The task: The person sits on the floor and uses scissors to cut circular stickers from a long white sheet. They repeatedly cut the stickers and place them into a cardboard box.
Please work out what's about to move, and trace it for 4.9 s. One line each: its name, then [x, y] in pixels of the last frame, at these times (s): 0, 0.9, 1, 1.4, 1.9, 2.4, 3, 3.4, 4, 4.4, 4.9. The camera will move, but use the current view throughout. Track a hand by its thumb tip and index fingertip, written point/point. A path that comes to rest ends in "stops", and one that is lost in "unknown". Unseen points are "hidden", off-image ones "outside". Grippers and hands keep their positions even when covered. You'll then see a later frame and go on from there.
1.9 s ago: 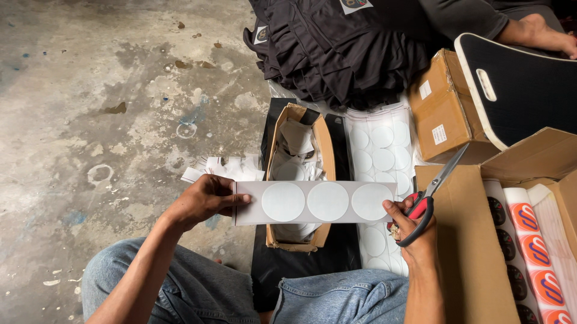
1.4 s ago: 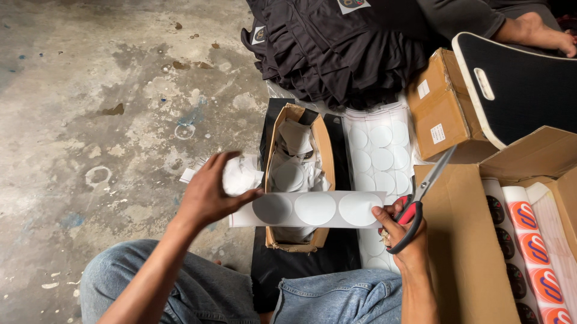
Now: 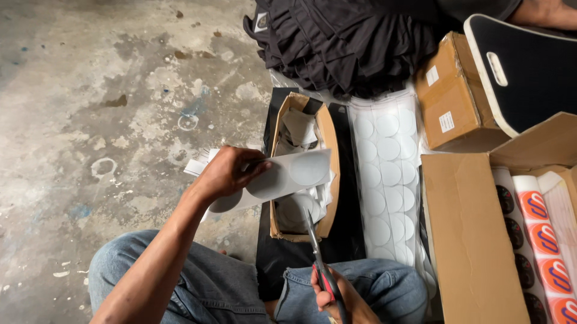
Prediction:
red and black scissors: [319, 259] [316, 246] [316, 245] [315, 237] [315, 232] [382, 191] [315, 253] [316, 241] [317, 242] [315, 237] [314, 223]
short white strip of round stickers: [266, 182] [281, 192] [281, 192] [285, 200] [278, 199] [290, 204] [290, 181] [292, 190] [289, 189] [270, 194] [266, 195]
left hand: [271, 169]/[261, 175] [288, 177]/[275, 186] [287, 176]/[269, 185] [292, 186]/[286, 193] [294, 185]/[279, 192] [284, 202]/[266, 202] [280, 177]/[267, 180] [285, 184]/[261, 185] [283, 184]/[261, 186] [283, 186]/[264, 190] [280, 190]/[264, 191]
right hand: [321, 295]/[315, 283] [313, 276]/[310, 276] [306, 271]/[313, 277] [308, 269]/[305, 263] [301, 244]/[307, 258] [344, 202]/[358, 203] [315, 301]/[305, 276] [316, 274]/[308, 264] [310, 271]/[314, 270] [299, 262]/[312, 267] [298, 244]/[305, 242]

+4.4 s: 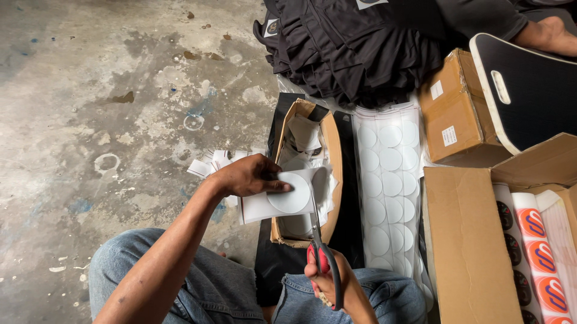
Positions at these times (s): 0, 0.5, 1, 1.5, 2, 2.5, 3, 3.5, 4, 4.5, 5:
red and black scissors: [318, 242] [317, 228] [384, 197] [380, 200] [308, 249] [311, 242] [312, 231] [350, 234] [339, 230] [343, 236] [343, 236]
short white strip of round stickers: [277, 197] [272, 198] [316, 200] [315, 201] [311, 169] [318, 178] [297, 191] hidden hidden hidden hidden
long white strip of round stickers: [373, 196] [373, 196] [373, 196] [373, 196] [373, 196] [373, 196] [373, 196] [373, 196] [373, 196] [447, 190] [463, 192]
left hand: [290, 190]/[271, 192] [286, 193]/[270, 193] [288, 199]/[282, 199] [294, 197]/[288, 204] [289, 170]/[286, 175] [301, 180]/[287, 192] [305, 189]/[289, 198] [238, 184]/[219, 184] [317, 226]/[311, 202] [316, 224]/[316, 195] [331, 223]/[340, 187]
right hand: [301, 266]/[314, 272] [301, 248]/[308, 246] [343, 204]/[361, 211] [342, 204]/[360, 212] [306, 285]/[296, 267] [294, 259]/[305, 268] [296, 255]/[298, 255] [335, 239]/[345, 255] [341, 236]/[349, 230] [364, 225]/[395, 226] [401, 211]/[411, 202]

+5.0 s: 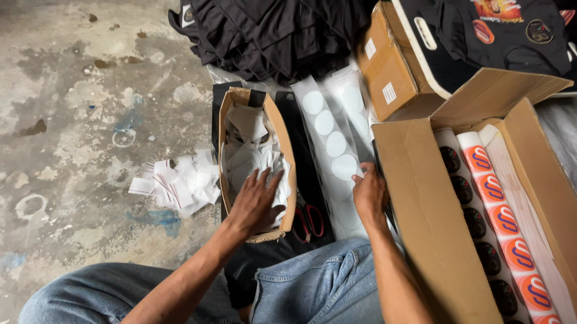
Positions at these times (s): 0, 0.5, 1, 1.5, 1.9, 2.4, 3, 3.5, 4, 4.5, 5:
long white strip of round stickers: [341, 162] [276, 255] [144, 252] [185, 222] [119, 273] [118, 270] [110, 278] [89, 274] outside [98, 314] [89, 295]
left hand: [283, 208]/[285, 170] [286, 232]/[282, 207] [168, 229]/[173, 226] [125, 254]/[136, 242] outside outside outside outside outside [225, 201]/[218, 211] [214, 198]/[209, 207]
right hand: [355, 178]/[363, 167] [362, 239]/[362, 209] [324, 189]/[326, 173] [398, 113]/[401, 110] [333, 150]/[334, 145] [312, 154]/[316, 152] [312, 157]/[315, 156] [331, 143]/[334, 143] [286, 185]/[287, 183] [285, 177]/[286, 175] [307, 195]/[314, 195]

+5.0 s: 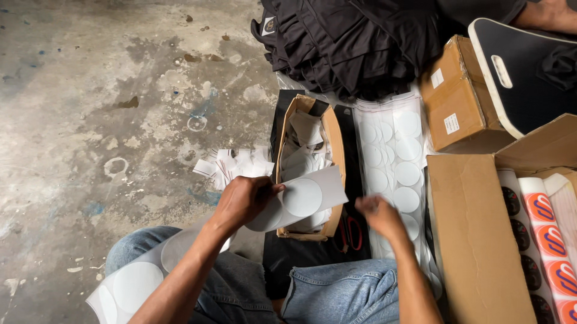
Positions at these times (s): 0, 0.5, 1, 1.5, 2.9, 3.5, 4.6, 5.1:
red and black scissors: [346, 225] [350, 217] [335, 234] [324, 231] [269, 189] [346, 157] [333, 247] [326, 239]
long white strip of round stickers: [215, 234] [212, 228] [209, 223] [201, 225] [176, 221] [208, 233] [218, 220] [217, 223]
left hand: [278, 187]/[270, 194] [275, 179]/[269, 187] [267, 168]/[261, 181] [259, 169]/[251, 185] [204, 166]/[205, 176] [268, 182]/[262, 186] [297, 174]/[273, 180] [300, 177]/[276, 182]
right hand: [355, 203]/[360, 206] [347, 232]/[354, 225] [345, 269]/[329, 255] [314, 253]/[323, 254] [264, 203]/[276, 213] [311, 186]/[331, 177] [337, 284]/[327, 268] [334, 276]/[323, 261]

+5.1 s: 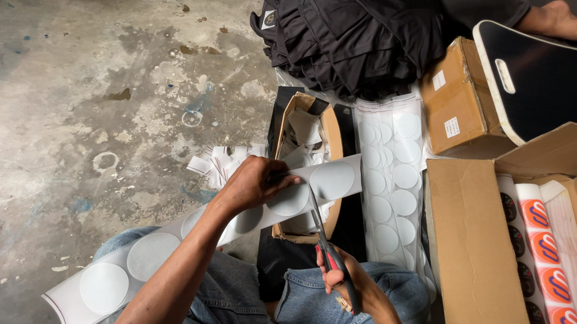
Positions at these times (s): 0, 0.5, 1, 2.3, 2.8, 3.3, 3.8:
red and black scissors: [325, 245] [326, 246] [325, 240] [385, 191] [388, 194] [329, 260] [326, 244]
long white strip of round stickers: [212, 227] [212, 227] [214, 233] [238, 230] [264, 221] [268, 194] [274, 201]
left hand: [300, 181]/[274, 186] [299, 180]/[272, 184] [303, 187]/[285, 193] [289, 207]/[273, 207] [291, 208]/[272, 207] [290, 179]/[275, 181] [298, 187]/[282, 189]
right hand: [331, 282]/[320, 266] [324, 272]/[325, 273] [319, 265]/[321, 264] [348, 207]/[365, 206] [350, 212]/[367, 209] [342, 301]/[319, 278] [324, 271]/[315, 266]

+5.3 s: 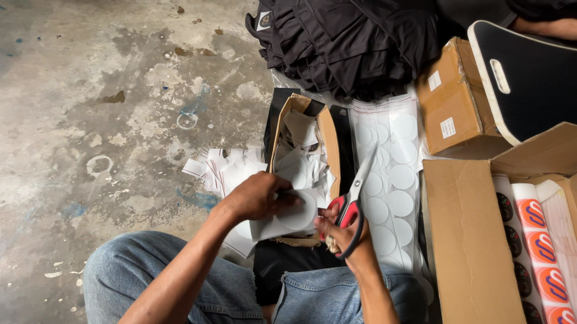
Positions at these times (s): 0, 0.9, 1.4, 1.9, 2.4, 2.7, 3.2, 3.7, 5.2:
red and black scissors: [352, 198] [401, 183] [373, 238] [328, 241] [327, 240] [324, 240] [320, 233] [342, 202] [320, 247]
long white strip of round stickers: [266, 223] [280, 212] [270, 193] [277, 195] [276, 195] [274, 195] [258, 209] [257, 216] [272, 200]
left hand: [300, 204]/[283, 204] [286, 214]/[274, 214] [282, 192]/[256, 189] [291, 195]/[264, 190] [290, 193]/[265, 191] [288, 194]/[259, 187] [289, 203]/[263, 196] [288, 212]/[269, 210] [285, 202]/[257, 194]
right hand: [316, 224]/[328, 218] [357, 200]/[381, 198] [368, 262]/[354, 239] [331, 283]/[320, 262] [328, 275]/[322, 265] [317, 274]/[325, 270] [316, 266]/[316, 258] [310, 226]/[321, 220] [323, 285]/[310, 271]

